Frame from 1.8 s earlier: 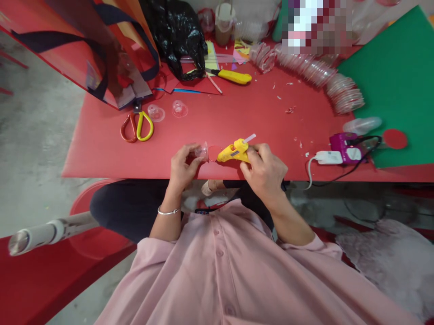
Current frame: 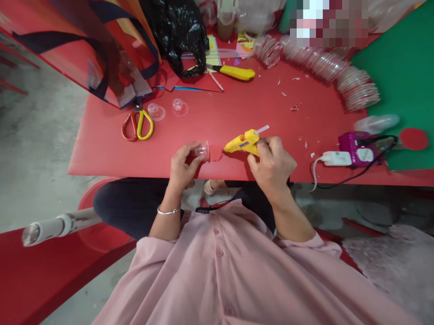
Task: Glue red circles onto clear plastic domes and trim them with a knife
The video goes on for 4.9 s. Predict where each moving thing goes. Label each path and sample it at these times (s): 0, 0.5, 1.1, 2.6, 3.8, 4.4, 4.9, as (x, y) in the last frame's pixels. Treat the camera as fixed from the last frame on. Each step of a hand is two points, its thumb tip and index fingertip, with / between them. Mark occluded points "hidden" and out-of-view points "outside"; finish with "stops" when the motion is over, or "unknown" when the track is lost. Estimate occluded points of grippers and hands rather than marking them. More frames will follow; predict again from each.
yellow hot glue gun: (246, 142) (260, 123) (258, 119) (253, 122) stops
clear plastic dome: (203, 152) (215, 151) (217, 152) (215, 150) (206, 153) (191, 143) (193, 142)
left hand: (202, 156)/(200, 145) (213, 157)/(212, 144) (217, 158)/(216, 146) (214, 158)/(218, 142) (200, 162)/(204, 136) (185, 154)/(184, 138) (187, 153)/(187, 137)
right hand: (257, 152)/(254, 142) (252, 138)/(274, 117) (264, 134)/(268, 117) (223, 160)/(211, 151) (227, 155)/(209, 145) (204, 133)/(189, 115) (204, 134)/(190, 117)

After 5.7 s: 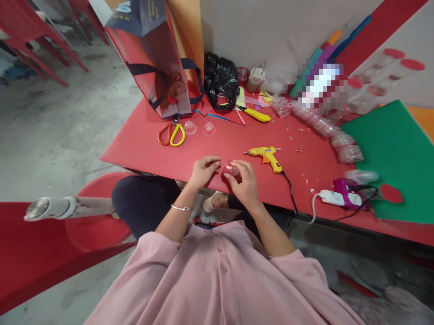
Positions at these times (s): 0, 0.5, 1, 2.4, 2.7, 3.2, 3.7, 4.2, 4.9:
left hand: (220, 163)/(222, 159) (228, 165)/(226, 165) (226, 163)/(223, 167) (226, 165)/(224, 167) (225, 166)/(225, 168) (227, 165)/(225, 168) (226, 165)/(225, 168) (224, 165)/(226, 164) (219, 167)/(223, 164)

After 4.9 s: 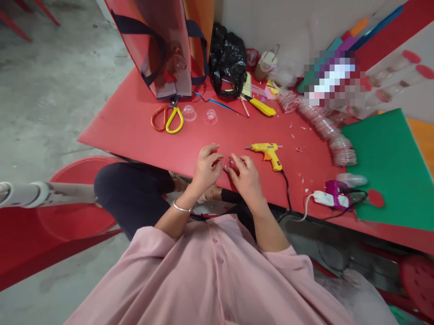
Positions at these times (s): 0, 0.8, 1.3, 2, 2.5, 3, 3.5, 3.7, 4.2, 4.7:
clear plastic dome: (228, 163) (232, 164) (234, 163) (234, 161) (236, 164) (235, 164) (235, 163) (238, 163) (236, 161) (232, 161)
left hand: (218, 161)/(223, 158) (224, 167)/(220, 172) (228, 162)/(223, 169) (228, 158)/(224, 161) (229, 157)/(222, 164) (234, 156)/(226, 162) (232, 155)/(219, 159) (231, 155)/(220, 159) (225, 157)/(220, 161) (225, 157)/(221, 161)
right hand: (227, 167)/(230, 154) (234, 167)/(234, 152) (236, 167)/(235, 152) (233, 166)/(237, 155) (231, 166)/(235, 158) (230, 167)/(235, 159) (230, 167)/(234, 157) stops

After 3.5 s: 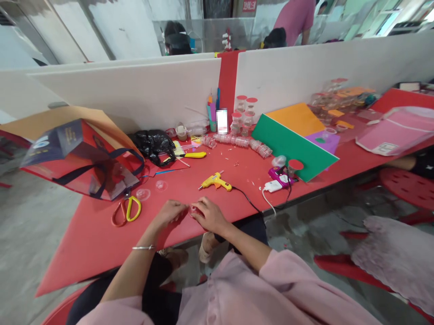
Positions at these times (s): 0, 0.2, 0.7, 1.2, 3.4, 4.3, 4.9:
left hand: (188, 204)/(181, 214) (188, 205)/(181, 214) (184, 209)/(182, 216) (186, 209)/(184, 215) (186, 209)/(187, 211) (196, 204)/(192, 197) (192, 205)/(192, 199)
right hand: (192, 215)/(191, 205) (192, 214)/(191, 203) (193, 212)/(190, 201) (193, 212)/(189, 201) (207, 201)/(204, 193) (205, 198)/(204, 194) (201, 199)/(201, 195)

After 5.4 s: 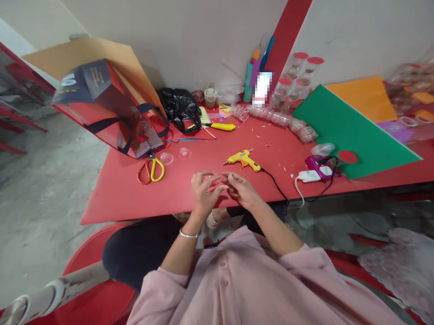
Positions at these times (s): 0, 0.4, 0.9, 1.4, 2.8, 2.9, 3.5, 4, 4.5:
left hand: (228, 184)/(221, 176) (229, 185)/(225, 187) (225, 184)/(227, 188) (224, 186)/(224, 195) (217, 176)/(210, 170) (219, 179)/(213, 172) (213, 179)/(212, 171) stops
right hand: (228, 175)/(223, 174) (223, 181)/(217, 177) (227, 184)/(219, 180) (225, 190)/(220, 181) (229, 183)/(226, 182) (228, 184)/(224, 182) (224, 172)/(219, 165) (226, 167)/(223, 171) (224, 169)/(225, 179)

